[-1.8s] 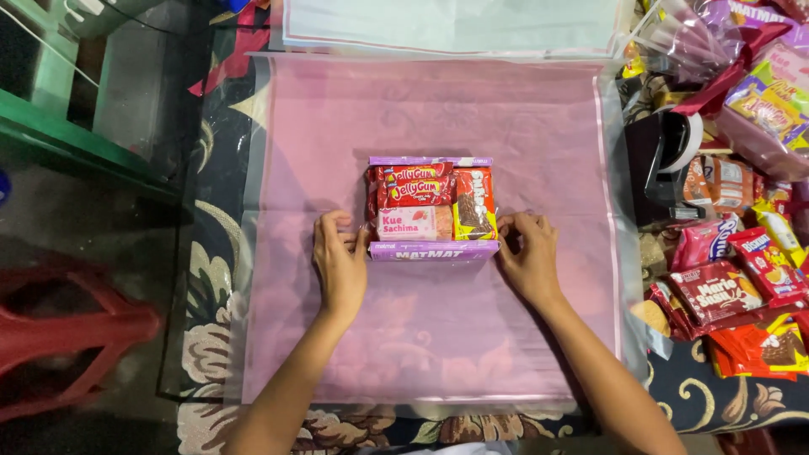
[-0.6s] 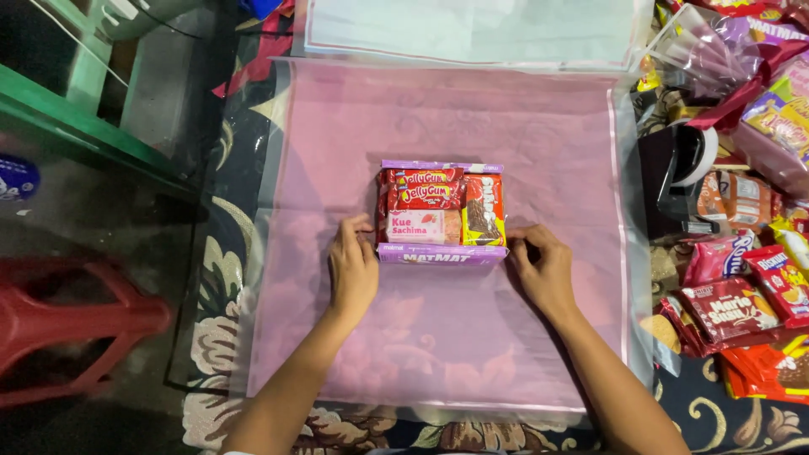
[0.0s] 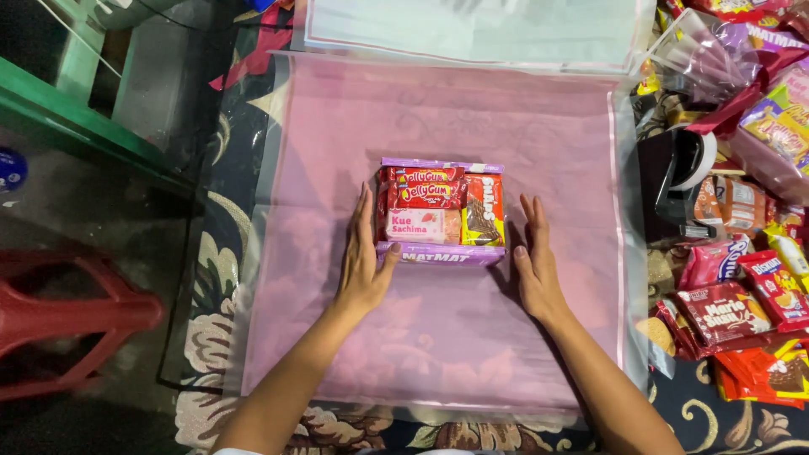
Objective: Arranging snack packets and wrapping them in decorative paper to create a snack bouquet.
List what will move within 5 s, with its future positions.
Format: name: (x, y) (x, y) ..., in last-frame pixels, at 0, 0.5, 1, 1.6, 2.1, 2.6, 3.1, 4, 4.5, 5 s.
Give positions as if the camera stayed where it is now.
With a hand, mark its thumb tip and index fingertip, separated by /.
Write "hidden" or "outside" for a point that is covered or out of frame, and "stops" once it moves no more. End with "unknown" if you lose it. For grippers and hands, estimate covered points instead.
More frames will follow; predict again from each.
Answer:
left hand: (399, 244)/(373, 192) (374, 234)/(359, 193) (384, 246)/(373, 197) (428, 259)/(431, 230) (429, 254)/(427, 219) (419, 253)/(376, 192) (420, 266)/(394, 198) (364, 230)/(339, 184) (403, 373)/(412, 347) (440, 383)/(422, 371)
right hand: (519, 249)/(537, 198) (510, 251)/(531, 201) (487, 269)/(506, 211) (477, 276)/(476, 233) (474, 274)/(479, 228) (499, 255)/(511, 209) (491, 259)/(498, 215) (515, 245)/(530, 208) (466, 378)/(471, 332) (452, 402)/(443, 366)

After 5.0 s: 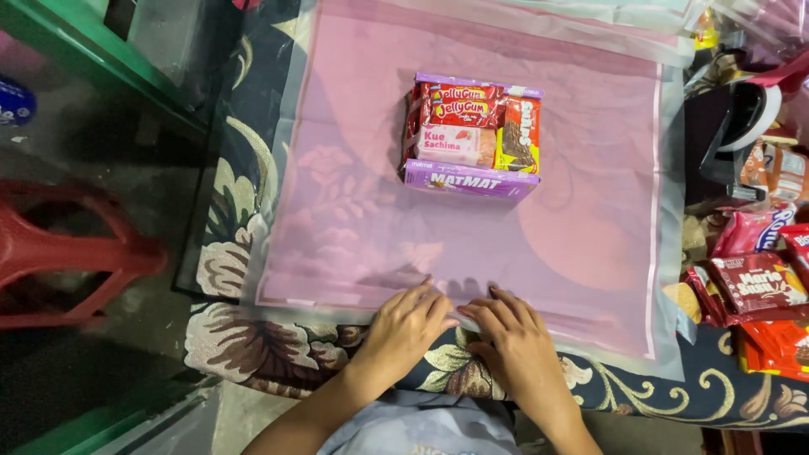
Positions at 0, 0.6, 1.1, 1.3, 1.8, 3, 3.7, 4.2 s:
left hand: (458, 324)/(442, 310) (424, 296)/(417, 298) (394, 277)/(382, 272) (391, 276)/(381, 272) (391, 281)/(396, 272) (418, 289)/(417, 281) (411, 274)/(395, 267) (410, 276)/(394, 261)
right hand: (468, 346)/(462, 309) (492, 310)/(500, 307) (510, 296)/(525, 297) (517, 302)/(531, 297) (506, 312)/(502, 295) (496, 302)/(499, 297) (493, 288)/(507, 280) (596, 265)/(601, 266)

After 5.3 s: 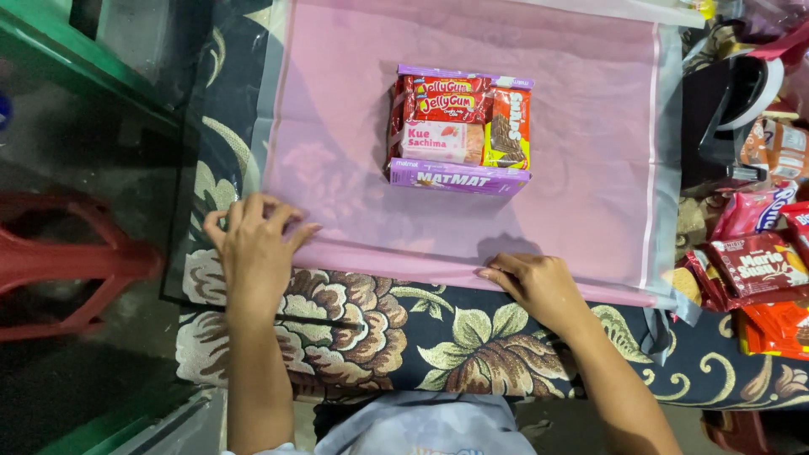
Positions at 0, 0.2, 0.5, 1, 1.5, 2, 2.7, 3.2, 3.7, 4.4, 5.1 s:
pink wrapping paper sheet: (463, 147) (461, 148) (462, 146) (463, 145) (461, 146) (458, 145) (462, 144) (463, 141) (464, 137) (465, 134) (466, 130)
left hand: (315, 224)/(299, 222) (407, 267)/(399, 253) (419, 270)/(407, 267) (415, 269)/(402, 263) (418, 271)/(411, 268) (405, 265)/(406, 265) (415, 274)/(411, 264) (419, 274)/(410, 263) (404, 254)/(395, 247) (406, 251)/(401, 234) (404, 245)/(401, 241)
right hand: (481, 271)/(490, 273) (477, 273)/(487, 275) (477, 277)/(487, 273) (473, 278)/(483, 272) (515, 295)/(528, 294) (571, 280)/(580, 292) (559, 285)/(569, 279) (501, 286)/(508, 275) (510, 264)/(515, 256) outside (480, 261)/(484, 240)

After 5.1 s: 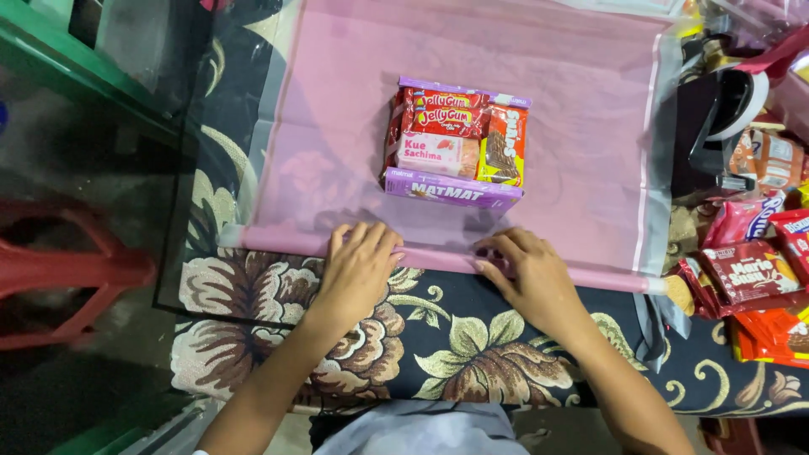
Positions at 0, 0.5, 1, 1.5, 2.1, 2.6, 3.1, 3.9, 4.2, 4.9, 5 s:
left hand: (400, 252)/(397, 247) (428, 249)/(424, 245) (426, 253)/(415, 253) (424, 252)/(416, 244) (426, 255)/(415, 249) (426, 254)/(416, 249) (425, 255)/(416, 242) (419, 249)/(410, 243) (409, 244)/(403, 241) (414, 255)/(418, 253) (429, 268)/(421, 249)
right hand: (475, 267)/(479, 247) (467, 260)/(473, 251) (477, 258)/(488, 257) (474, 262)/(483, 253) (625, 379)/(647, 370) unknown

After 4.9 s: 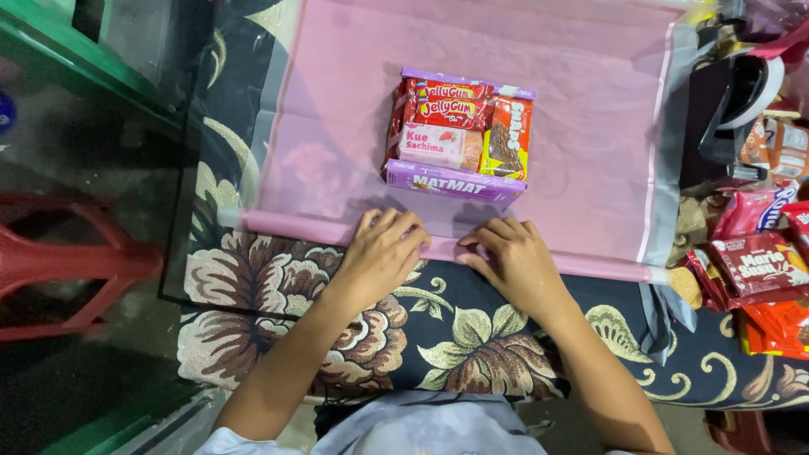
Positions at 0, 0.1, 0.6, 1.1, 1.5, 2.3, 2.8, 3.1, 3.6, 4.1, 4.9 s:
bundle of snack packets: (459, 135) (459, 135) (459, 135) (459, 135) (459, 135) (460, 144) (460, 158) (453, 156) stops
left hand: (419, 248)/(423, 246) (435, 261)/(426, 241) (425, 232)/(425, 221) (415, 220)/(410, 219) (399, 227)/(401, 213) (396, 209)/(384, 201) (396, 218)/(387, 212) (387, 209)/(376, 205) (394, 211)/(372, 194) (443, 219)/(443, 208) (442, 207)/(437, 202)
right hand: (460, 258)/(466, 247) (457, 276)/(464, 242) (472, 243)/(481, 231) (478, 232)/(479, 228) (483, 236)/(480, 220) (511, 224)/(524, 214) (520, 235)/(537, 222) (499, 234)/(506, 206) (481, 212)/(487, 216) stops

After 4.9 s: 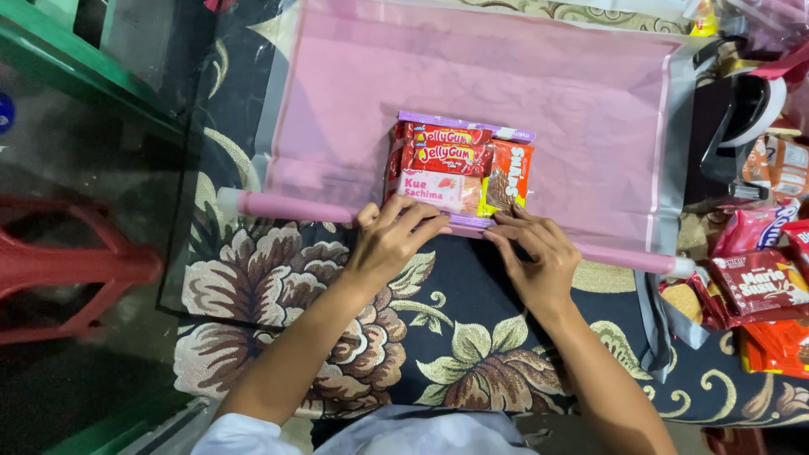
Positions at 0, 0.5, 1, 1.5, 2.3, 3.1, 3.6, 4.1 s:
piece of clear tape: hidden hidden hidden hidden (748, 158) (767, 176) (767, 185) (745, 208)
left hand: (443, 224)/(439, 219) (445, 223)/(457, 202) (446, 222)/(457, 207) (442, 229)/(450, 204) stops
right hand: (488, 231)/(490, 234) (486, 231)/(489, 228) (625, 203)/(621, 210) (758, 157)/(729, 180) (755, 147)/(738, 164) (780, 177)/(763, 193) (782, 199)/(766, 212) (745, 213)/(735, 224)

